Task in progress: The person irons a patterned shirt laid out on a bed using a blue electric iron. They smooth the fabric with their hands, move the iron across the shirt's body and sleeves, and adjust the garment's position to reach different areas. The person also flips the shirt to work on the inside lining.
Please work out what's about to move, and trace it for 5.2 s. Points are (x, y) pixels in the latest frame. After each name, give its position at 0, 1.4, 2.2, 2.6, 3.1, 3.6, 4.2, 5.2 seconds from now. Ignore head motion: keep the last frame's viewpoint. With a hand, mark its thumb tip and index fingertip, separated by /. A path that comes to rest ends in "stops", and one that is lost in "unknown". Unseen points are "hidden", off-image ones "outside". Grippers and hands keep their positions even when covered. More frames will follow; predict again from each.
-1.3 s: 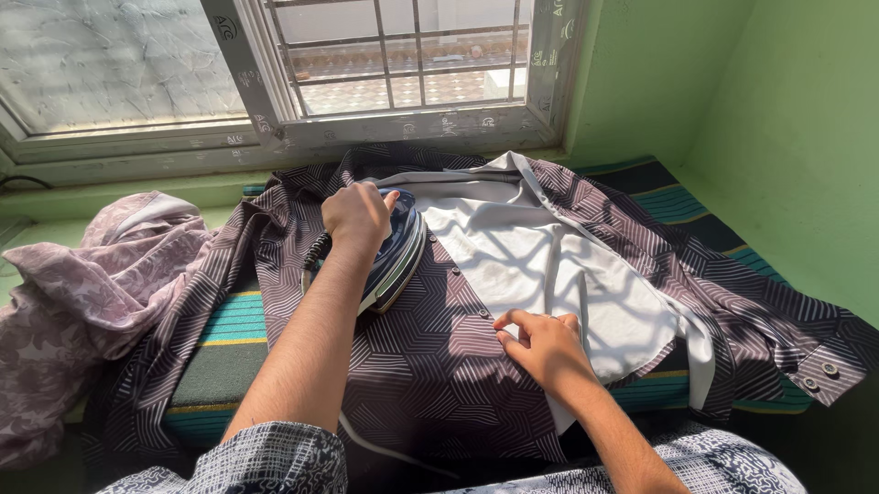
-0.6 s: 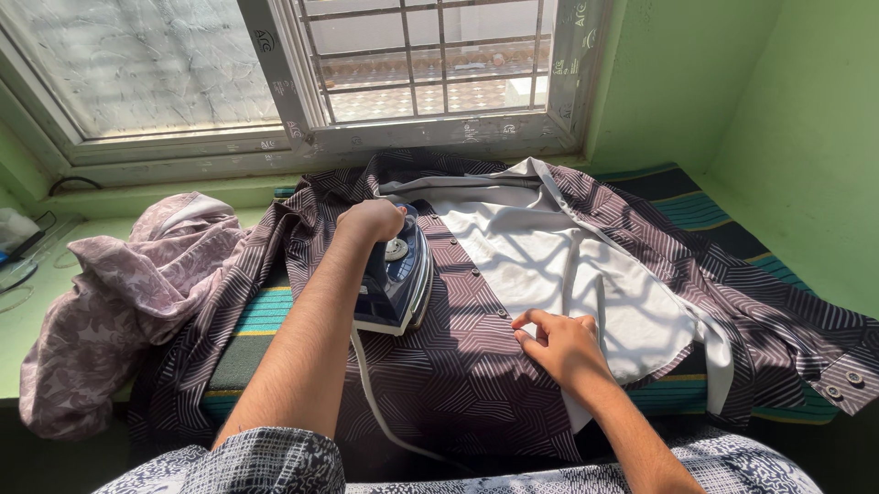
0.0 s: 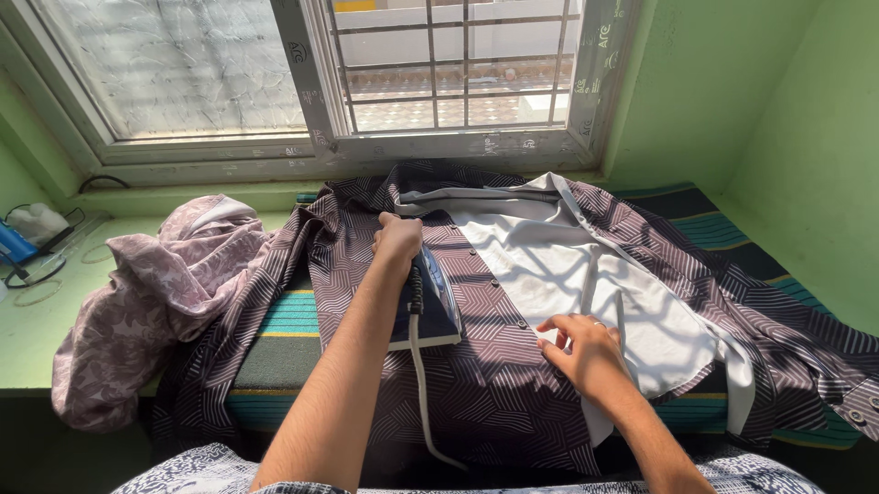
blue electric iron: (426, 295) (379, 262) (396, 304) (382, 287) (362, 259) (365, 275) (365, 285) (359, 280)
dark patterned shirt with white lining: (508, 305) (482, 298) (502, 309) (489, 298) (471, 290) (479, 296) stops
left hand: (418, 219)/(392, 223) (324, 277)/(318, 263) (318, 280)/(312, 261) (308, 262)/(295, 253) (298, 250)/(294, 255) stops
right hand: (537, 343)/(540, 331) (363, 222)/(377, 207) (372, 260)/(394, 246) (359, 250)/(378, 231) (339, 222)/(357, 205) (336, 249)/(345, 227) (337, 256)/(347, 231) (329, 257)/(336, 236)

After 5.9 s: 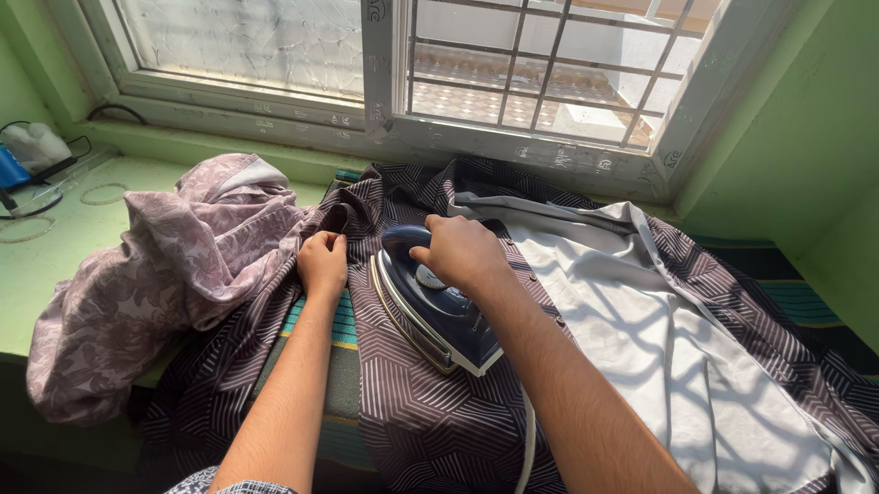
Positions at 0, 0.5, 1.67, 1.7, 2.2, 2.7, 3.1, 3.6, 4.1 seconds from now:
blue electric iron: (435, 302) (427, 274) (425, 261) (425, 264) (424, 292) (407, 274) (412, 280) (405, 275) (415, 288)
dark patterned shirt with white lining: (548, 329) (543, 315) (540, 313) (541, 316) (534, 320) (530, 311) stops
left hand: (341, 236)/(337, 243) (343, 234)/(336, 241) (349, 235)/(337, 235) (348, 235)/(337, 234) (334, 232)/(335, 220) (315, 217)/(337, 218) (311, 216)/(333, 215) (312, 214)/(333, 216) (336, 238)/(332, 217)
right hand: (411, 254)/(433, 233) (404, 224)/(426, 208) (405, 216)/(422, 201) (405, 219)/(422, 204) (395, 252)/(414, 225) (380, 235)/(400, 213) (385, 243)/(401, 213) (378, 238)/(396, 214) (387, 249)/(407, 227)

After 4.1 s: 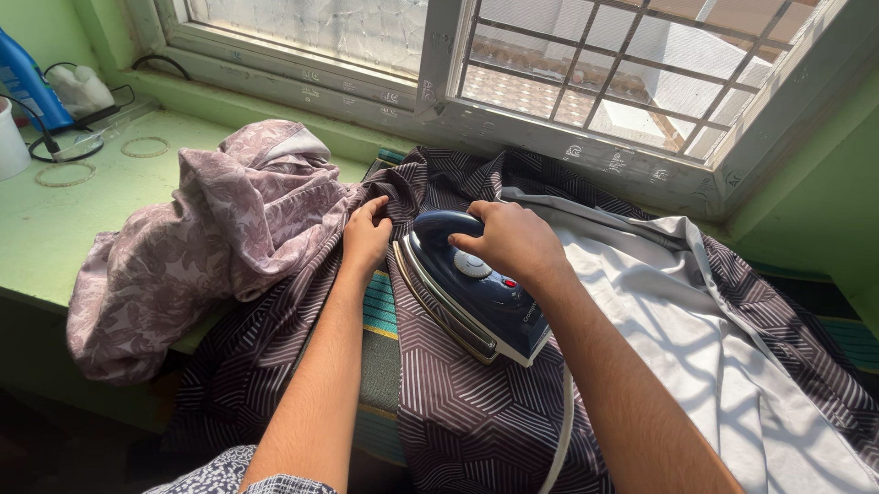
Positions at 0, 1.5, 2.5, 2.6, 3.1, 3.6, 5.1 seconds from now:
blue electric iron: (472, 288) (478, 207) (523, 362) (528, 364) (525, 284) (529, 264) (536, 296)
dark patterned shirt with white lining: (584, 324) (570, 304) (570, 329) (573, 333) (592, 332) (595, 333) (592, 341)
left hand: (386, 222)/(384, 200) (399, 231)/(395, 208) (388, 232)/(394, 211) (408, 235)/(414, 220) (449, 260)/(436, 230) (453, 261)/(438, 230) (450, 262)/(436, 238)
right hand: (450, 245)/(471, 223) (458, 168)/(477, 147) (507, 307)/(522, 275) (509, 309)/(528, 282) (513, 233)/(535, 223) (515, 219)/(535, 209) (523, 238)/(543, 228)

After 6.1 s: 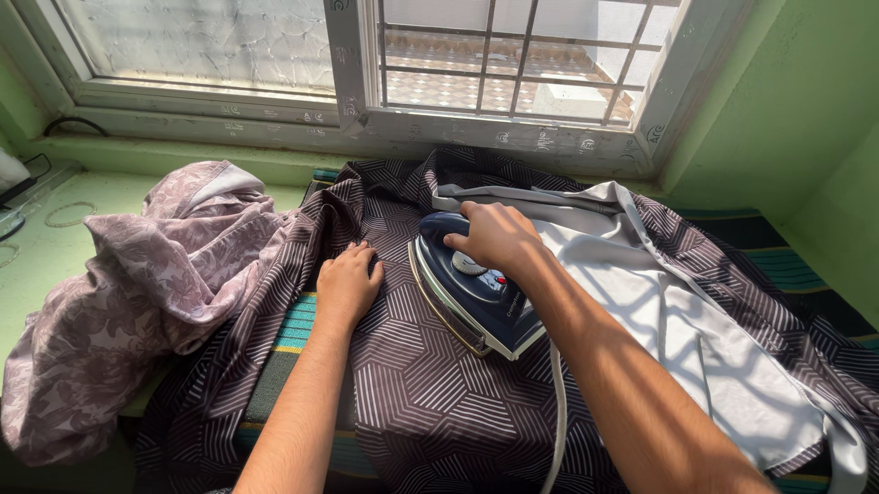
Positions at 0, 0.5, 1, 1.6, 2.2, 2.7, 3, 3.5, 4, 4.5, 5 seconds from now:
blue electric iron: (474, 287) (478, 309) (446, 246) (430, 271) (468, 351) (465, 343) (449, 292) (454, 246) (463, 257) (502, 333) (503, 332)
left hand: (379, 265)/(369, 250) (347, 256)/(337, 243) (342, 256)/(344, 245) (317, 224)/(335, 242) (341, 246)/(328, 239) (338, 257)/(328, 239) (337, 260)/(329, 240) (359, 261)/(341, 250) (387, 260)/(368, 240) (393, 267)/(381, 242) (395, 270)/(380, 245)
right hand: (446, 241)/(465, 216) (446, 263)/(461, 236) (419, 205)/(435, 184) (399, 242)/(407, 217) (438, 328)/(429, 296) (433, 308)/(432, 274) (416, 255)/(427, 228) (428, 209)/(445, 188) (434, 216)/(454, 194) (470, 282)/(493, 263) (472, 278)/(499, 263)

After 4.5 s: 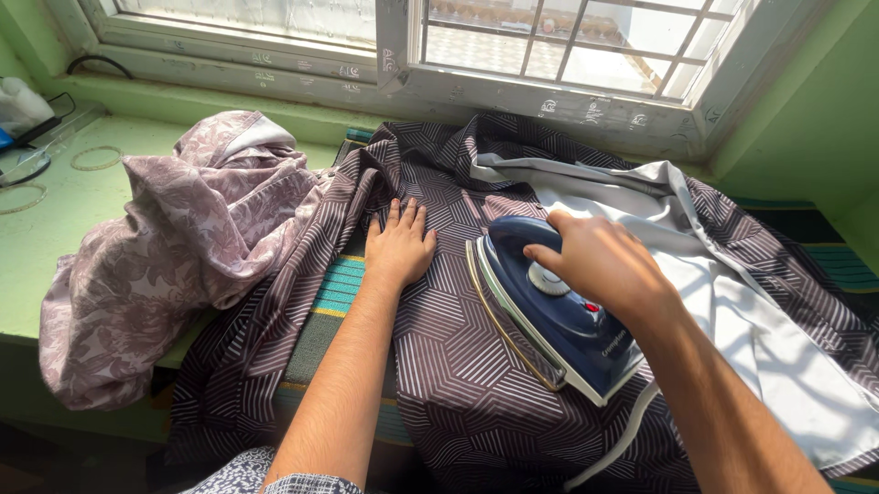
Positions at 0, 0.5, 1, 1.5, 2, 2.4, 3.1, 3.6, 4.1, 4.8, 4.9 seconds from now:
blue electric iron: (552, 310) (553, 309) (521, 241) (512, 221) (537, 278) (553, 286) stops
dark patterned shirt with white lining: (577, 288) (577, 287) (584, 288) (577, 288) (574, 290) (587, 299) (587, 299) (584, 308) (575, 312) (596, 312) (593, 312)
right hand: (527, 253)/(551, 235) (529, 250)/(557, 236) (502, 191)/(523, 180) (493, 172)/(516, 168) (514, 235)/(536, 203) (683, 318)/(668, 294) (760, 419)/(784, 412) (821, 443)/(846, 443) (872, 443)/outside (719, 355)/(723, 315) (744, 352)/(763, 321)

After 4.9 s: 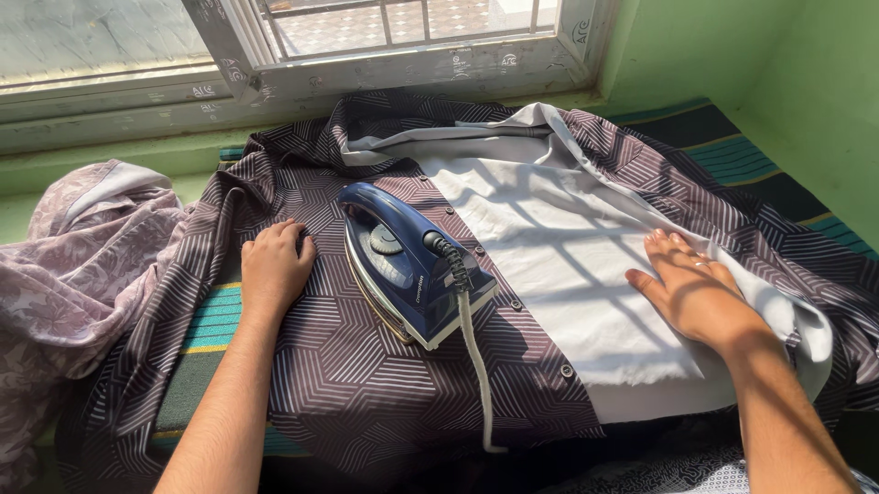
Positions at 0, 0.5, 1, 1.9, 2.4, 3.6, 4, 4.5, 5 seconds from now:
dark patterned shirt with white lining: (497, 269) (493, 267) (495, 262) (494, 260) (494, 260) (491, 253) stops
right hand: (630, 271)/(648, 234) (494, 230)/(498, 201) (491, 155)/(493, 155) (456, 160)/(450, 161) (453, 159)/(441, 161) (503, 186)/(488, 185) (572, 228)/(557, 215) (659, 206)/(639, 194) (640, 236)/(653, 212)

